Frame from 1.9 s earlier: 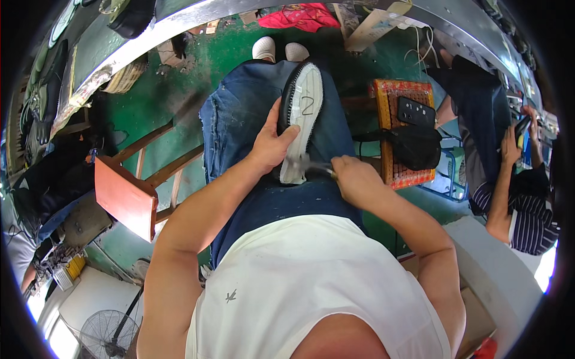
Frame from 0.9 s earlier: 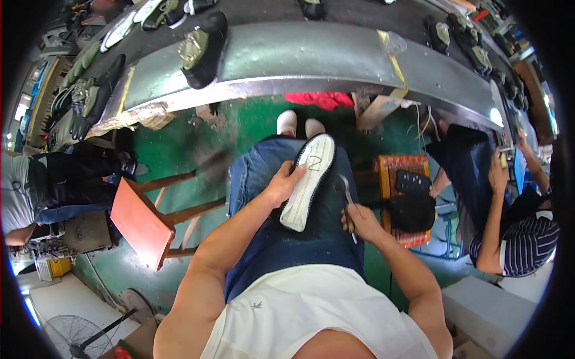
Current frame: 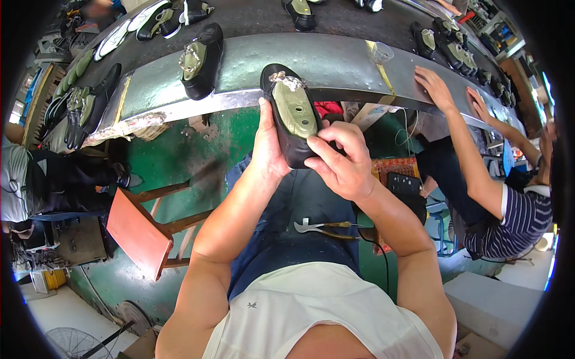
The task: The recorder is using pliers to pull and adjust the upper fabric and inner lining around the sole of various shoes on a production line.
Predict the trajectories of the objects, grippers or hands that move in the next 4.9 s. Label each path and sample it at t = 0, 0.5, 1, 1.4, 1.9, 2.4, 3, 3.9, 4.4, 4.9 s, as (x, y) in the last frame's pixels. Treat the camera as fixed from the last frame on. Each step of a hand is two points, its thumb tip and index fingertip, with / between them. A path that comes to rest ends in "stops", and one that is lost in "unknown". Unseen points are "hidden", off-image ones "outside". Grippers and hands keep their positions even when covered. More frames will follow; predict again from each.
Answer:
metal lasting pliers: (323, 228) (323, 228) (323, 228) (323, 228) (323, 228) (323, 228) (323, 228) (323, 228) (352, 232) (317, 184)
black shoe on green last: (291, 112) (307, 105) (316, 97) (295, 103) (288, 109) (280, 51) (273, 7) (274, 15) (274, 15) hidden
black shoe on green last: (201, 61) (201, 61) (201, 61) (201, 61) (201, 61) (201, 61) (201, 61) (187, 72) (265, 200) (288, 185)
left hand: (257, 100)/(306, 97) (267, 84)/(289, 58) (314, 60)/(328, 81) (267, 99)/(294, 95) (257, 114)/(300, 112) (255, 53)/(290, 55) (288, 15)/(262, 7) (175, 76)/(173, 75) (269, 156)/(270, 162) (288, 156)/(281, 137)
right hand: (308, 164)/(309, 140) (307, 154)/(328, 91) (300, 125)/(337, 77) (289, 146)/(323, 90) (301, 157)/(306, 146) (340, 77)/(348, 67) (338, 79)/(349, 66) (322, 187)/(328, 165) (365, 245)/(352, 233) (323, 206)/(319, 204)

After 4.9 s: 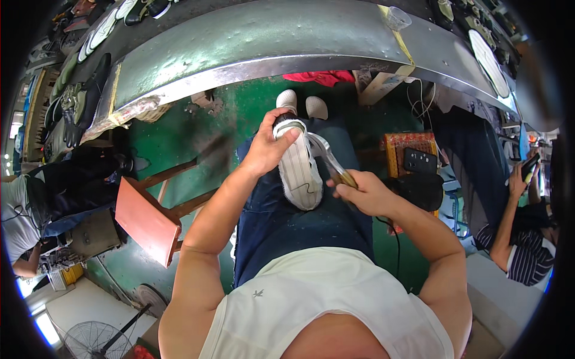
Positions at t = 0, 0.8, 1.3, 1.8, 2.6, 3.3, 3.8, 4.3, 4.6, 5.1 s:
metal lasting pliers: (331, 162) (323, 149) (325, 156) (316, 111) (376, 214) (344, 122) (350, 148) (337, 182) (326, 190) (326, 188)
black shoe on green last: (298, 163) (300, 157) (302, 164) (301, 164) (322, 200) (320, 170) (315, 172) (319, 172) stops
left hand: (298, 132)/(288, 110) (291, 135)/(298, 108) (295, 124)/(295, 112) (292, 126)/(291, 112) (322, 235)/(325, 210) (319, 201)/(304, 152) (320, 155)/(307, 148) (308, 195)/(307, 157) (310, 199)/(302, 164) (288, 157)/(300, 161)
right hand: (337, 187)/(333, 185) (326, 161)/(328, 153) (335, 174)/(336, 163) (311, 133)/(316, 121) (334, 203)/(344, 183) (332, 143)/(333, 139) (348, 152)/(345, 160) (352, 197)/(350, 183) (349, 200)/(345, 189) (336, 202)/(338, 194)

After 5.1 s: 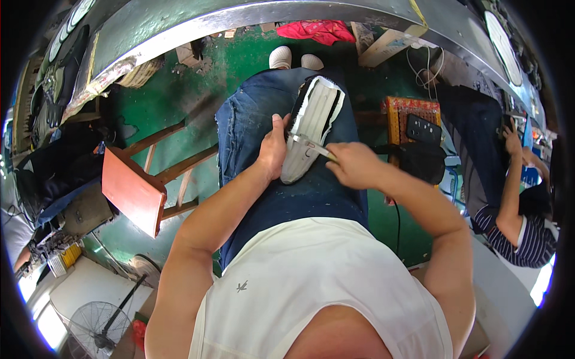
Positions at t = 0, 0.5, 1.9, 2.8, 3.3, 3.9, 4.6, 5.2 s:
metal lasting pliers: (319, 150) (325, 122) (321, 133) (343, 135) (336, 136) (328, 124) (323, 126) (331, 94)
left hand: (276, 115)/(291, 120) (290, 125)/(288, 106) (300, 170)/(284, 120) (308, 127)/(307, 91) (295, 116)/(291, 117) (293, 103)/(306, 102) (309, 97)/(308, 95) (319, 104)/(308, 101)
right hand: (330, 167)/(332, 157) (339, 142)/(341, 130) (330, 147)/(334, 148) (348, 162)/(349, 158) (344, 158)/(349, 155) (338, 138)/(346, 138) (321, 138)/(317, 144) (339, 108)/(347, 119)

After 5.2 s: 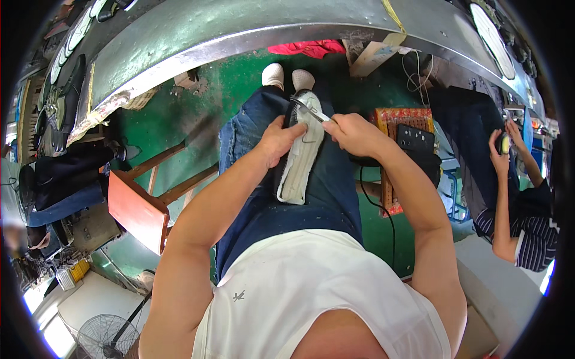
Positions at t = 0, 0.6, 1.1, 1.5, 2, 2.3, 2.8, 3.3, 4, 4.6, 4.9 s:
metal lasting pliers: (316, 114) (320, 167) (315, 158) (328, 169) (335, 177) (353, 178) (321, 155) (342, 150) (320, 181) (330, 175) (330, 175)
black shoe on green last: (299, 148) (300, 149) (294, 142) (302, 151) (310, 145) (306, 151) (305, 147) (277, 130) (248, 79) (282, 55) outside
left hand: (305, 124)/(296, 121) (306, 128)/(298, 124) (298, 122)/(290, 117) (306, 158)/(293, 125) (310, 157)/(284, 123) (306, 177)/(281, 142) (302, 175)/(277, 137) (266, 164)/(259, 116) (216, 87)/(266, 83) (150, 45)/(111, 56) (143, 34)/(138, 35)
right hand: (324, 128)/(334, 137) (337, 184)/(331, 159) (321, 170)/(328, 164) (337, 186)/(342, 181) (340, 195)/(346, 197) (355, 198)/(360, 203) (326, 170)/(334, 168) (344, 166)/(345, 172) (320, 184)/(326, 162) (326, 97)/(314, 66) outside

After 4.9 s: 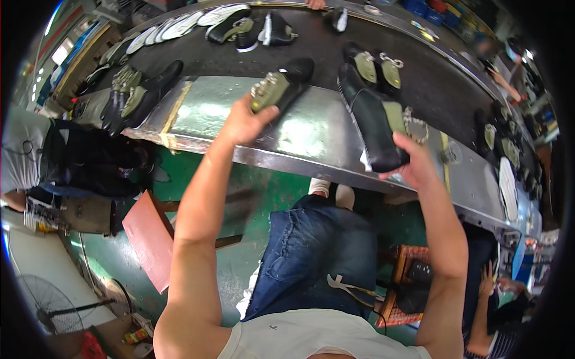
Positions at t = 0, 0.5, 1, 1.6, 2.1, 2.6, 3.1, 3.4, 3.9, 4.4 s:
black shoe on green last: (376, 121) (351, 62) (343, 66) stops
black loafer with buckle: (280, 90) (265, 137) (293, 161) (320, 174) (300, 217) (275, 238) (262, 259) (272, 257) (264, 232) (269, 160)
left hand: (278, 110)/(265, 100) (269, 175)/(244, 151) (301, 219)/(267, 184) (300, 235)/(281, 192) (272, 222)/(273, 193) (222, 232)/(239, 198) (229, 232)/(264, 228) (238, 226)/(279, 221) (223, 222)/(285, 219) (233, 156)/(288, 148)
right hand: (397, 135)/(383, 132) (350, 61)/(355, 66) (334, 156)/(338, 139) (325, 225)/(325, 198) (338, 231)/(312, 238) (345, 239)/(307, 241) (277, 284)/(280, 259) (288, 285)/(291, 266) (296, 293)/(295, 276) (356, 227)/(361, 205)

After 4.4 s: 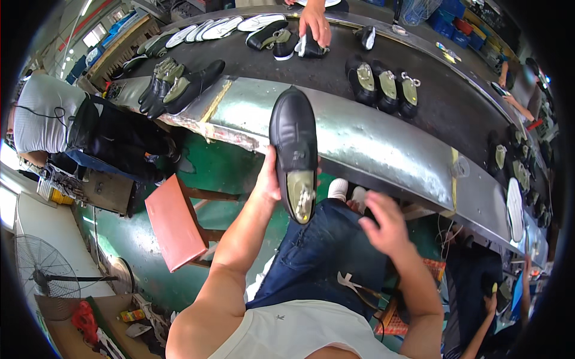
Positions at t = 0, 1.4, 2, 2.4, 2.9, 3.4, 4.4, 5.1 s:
metal lasting pliers: (358, 288) (357, 289) (394, 278) (418, 289) (397, 283) (412, 164) stops
left hand: (263, 146)/(310, 145) (298, 215)/(298, 224) (298, 187)/(301, 184) (258, 203)/(263, 198) (236, 244)/(231, 236) (299, 106)/(297, 101) (253, 44)/(264, 50) (283, 35)/(268, 37)
right hand: (364, 220)/(369, 200) (359, 307)/(369, 290) (384, 279)/(385, 277) (405, 303)/(412, 297) (393, 300)/(404, 293) (412, 171)/(422, 158) (412, 166)/(420, 149) (412, 166)/(421, 149)

